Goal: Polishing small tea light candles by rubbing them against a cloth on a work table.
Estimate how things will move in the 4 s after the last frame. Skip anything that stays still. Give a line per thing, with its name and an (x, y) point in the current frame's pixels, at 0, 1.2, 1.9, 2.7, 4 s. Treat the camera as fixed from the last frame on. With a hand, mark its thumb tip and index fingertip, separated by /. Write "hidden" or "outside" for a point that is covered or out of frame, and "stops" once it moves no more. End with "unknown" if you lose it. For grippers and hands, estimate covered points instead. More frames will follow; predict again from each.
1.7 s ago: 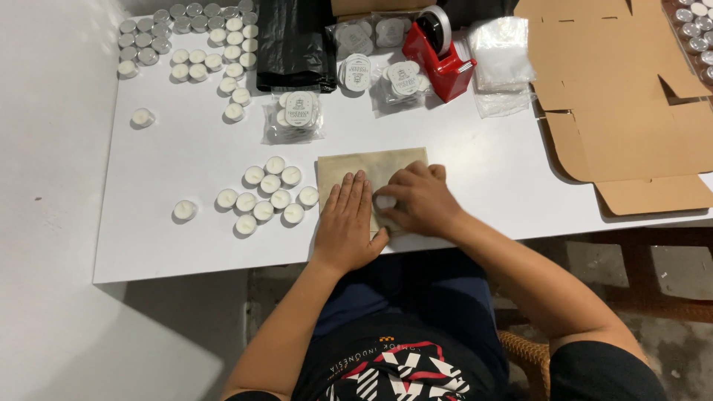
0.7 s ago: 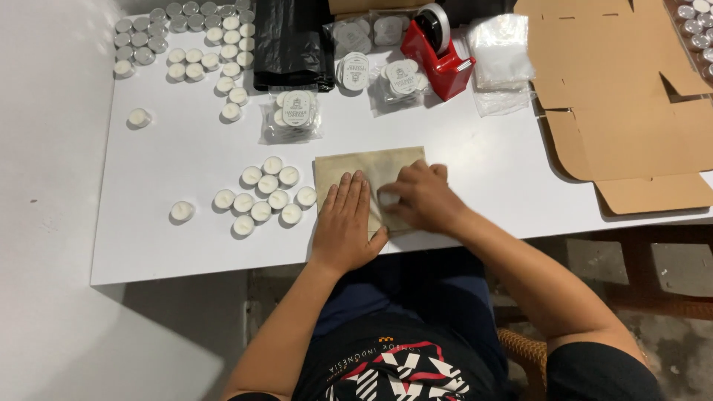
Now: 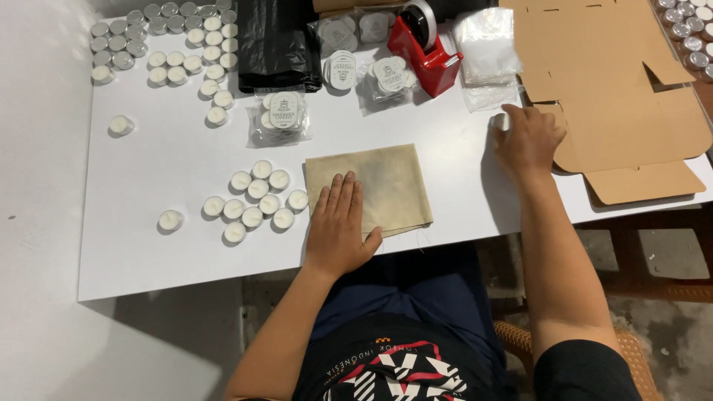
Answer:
white tea light candle: (297, 200) hidden (300, 179) (376, 182) (384, 185)
left hand: (378, 232)/(358, 185) (299, 202)/(309, 183) (312, 189)/(315, 168) (377, 220)/(360, 169) (393, 226)/(364, 167)
right hand: (500, 131)/(504, 111) (386, 198)/(385, 181) (386, 197)/(386, 181) (375, 192)/(374, 172) (378, 192)/(379, 175)

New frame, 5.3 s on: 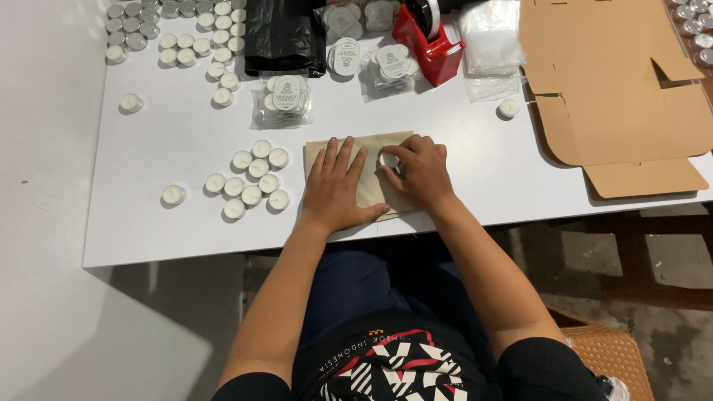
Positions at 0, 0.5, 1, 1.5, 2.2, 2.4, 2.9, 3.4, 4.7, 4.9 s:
white tea light candle: (389, 159) (384, 173) (390, 167) (388, 169) (387, 164) (379, 193) (388, 168) (382, 163) (373, 186) (378, 186)
left hand: (389, 210)/(364, 151) (387, 210)/(363, 152) (389, 211)/(363, 152) (389, 212)/(363, 154) (388, 212)/(364, 152) (385, 216)/(364, 153) (390, 217)/(364, 151) (388, 217)/(364, 150) (381, 214)/(363, 149) (370, 202)/(363, 149)
right hand: (384, 169)/(385, 152) (378, 183)/(378, 167) (381, 177)/(387, 160) (381, 179)/(384, 158) (385, 176)/(384, 157) (375, 204)/(372, 186) (386, 179)/(387, 162) (379, 174)/(378, 156) (373, 195)/(367, 179) (383, 191)/(378, 173)

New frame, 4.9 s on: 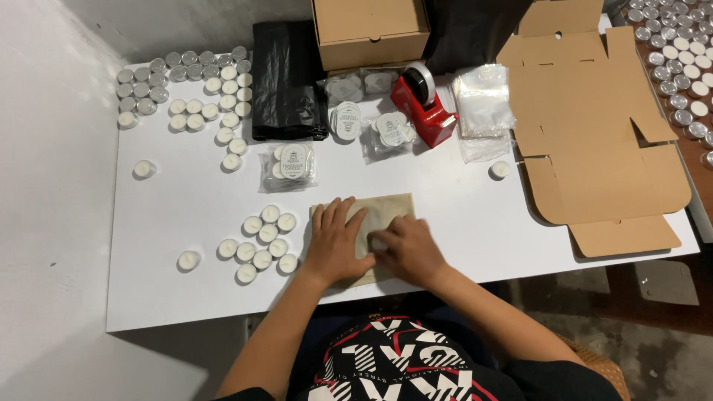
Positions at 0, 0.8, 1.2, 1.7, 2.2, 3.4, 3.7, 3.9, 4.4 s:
folded beige cloth: (363, 239) (377, 208) (365, 213) stops
white tea light candle: (379, 243) (409, 221) (439, 216) (414, 212) (391, 247) (405, 231) (410, 222) (407, 229) (398, 231)
left hand: (372, 260)/(364, 210) (347, 193)/(351, 195) (378, 255)/(383, 252) (384, 252)/(369, 217) stops
right hand: (384, 247)/(378, 231) (406, 228)/(406, 209) (426, 223)/(433, 201) (408, 222)/(411, 205) (390, 253)/(389, 240) (398, 242)/(400, 222) (403, 234)/(408, 214) (399, 241)/(406, 220) (391, 242)/(395, 225)

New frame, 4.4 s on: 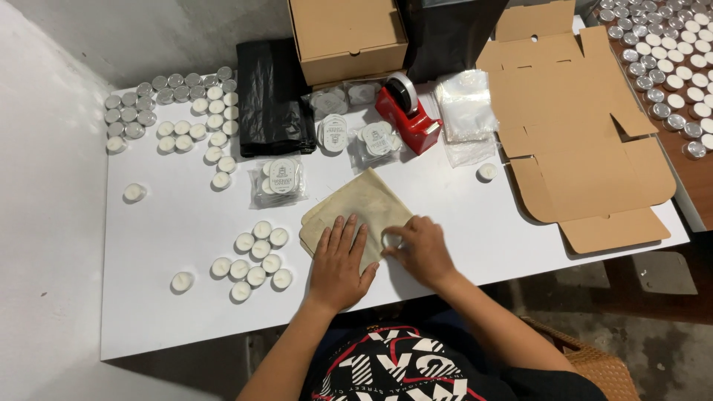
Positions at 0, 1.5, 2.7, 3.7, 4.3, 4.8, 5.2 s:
white tea light candle: (392, 239) (398, 217) (385, 239) (385, 237) (384, 219) (388, 212) (386, 218)
right hand: (386, 251)/(389, 233) (396, 225)/(394, 209) (388, 247)/(377, 232) (384, 249)/(378, 230) (382, 227)/(383, 210) (386, 218)/(386, 206) (379, 226)/(383, 211)

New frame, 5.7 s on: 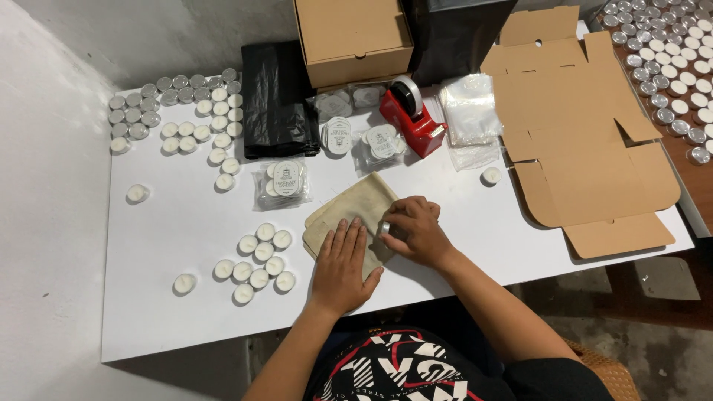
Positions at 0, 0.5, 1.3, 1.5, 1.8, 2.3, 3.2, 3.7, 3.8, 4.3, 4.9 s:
white tea light candle: (385, 227) (385, 221) (384, 222) (384, 220) (382, 231) (399, 204) (500, 199) (497, 195) stops
left hand: (384, 268)/(364, 229) (384, 269)/(364, 229) (384, 268)/(364, 229) (384, 268)/(364, 229) (383, 269)/(364, 229) (382, 269)/(364, 229) (383, 269)/(364, 229) (384, 270)/(364, 229) (383, 270)/(363, 230) (298, 251)/(292, 227) (291, 245)/(284, 228)
right hand: (379, 236)/(385, 222) (381, 230)/(385, 211) (381, 230)/(381, 209) (377, 229)/(379, 210) (376, 240)/(377, 223) (395, 209)/(394, 194) (493, 203)/(505, 193) (488, 205)/(505, 186) (470, 207)/(491, 182) (390, 246)/(390, 223) (389, 246)/(389, 223)

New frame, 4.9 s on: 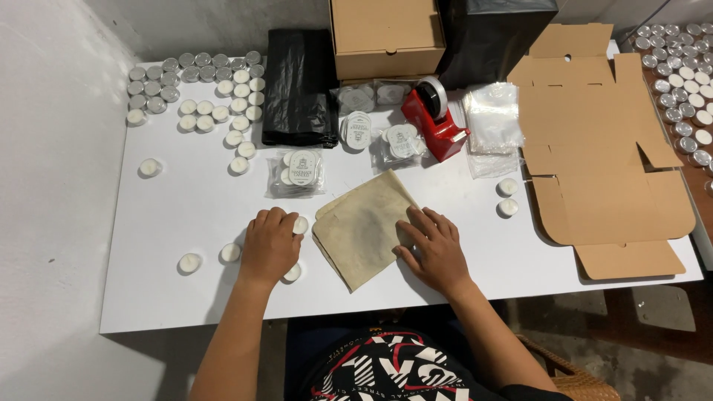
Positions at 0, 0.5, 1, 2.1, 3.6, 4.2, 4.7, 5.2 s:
white tea light candle: (299, 225) (374, 229) (375, 221) (371, 233) (386, 213) (386, 216) (371, 238) (390, 211)
left hand: (298, 236)/(293, 218) (371, 242)/(367, 219) (378, 256)/(360, 212) (380, 264)/(349, 208) (386, 264)/(349, 210) (388, 267)/(349, 210) (384, 265)/(349, 210) (389, 266)/(349, 211)
right hand: (397, 248)/(399, 225) (395, 246)/(398, 224) (372, 229)/(372, 211) (365, 240)/(367, 221) (379, 216)/(387, 200) (379, 218)/(386, 203) (367, 242)/(368, 224) (387, 215)/(391, 198)

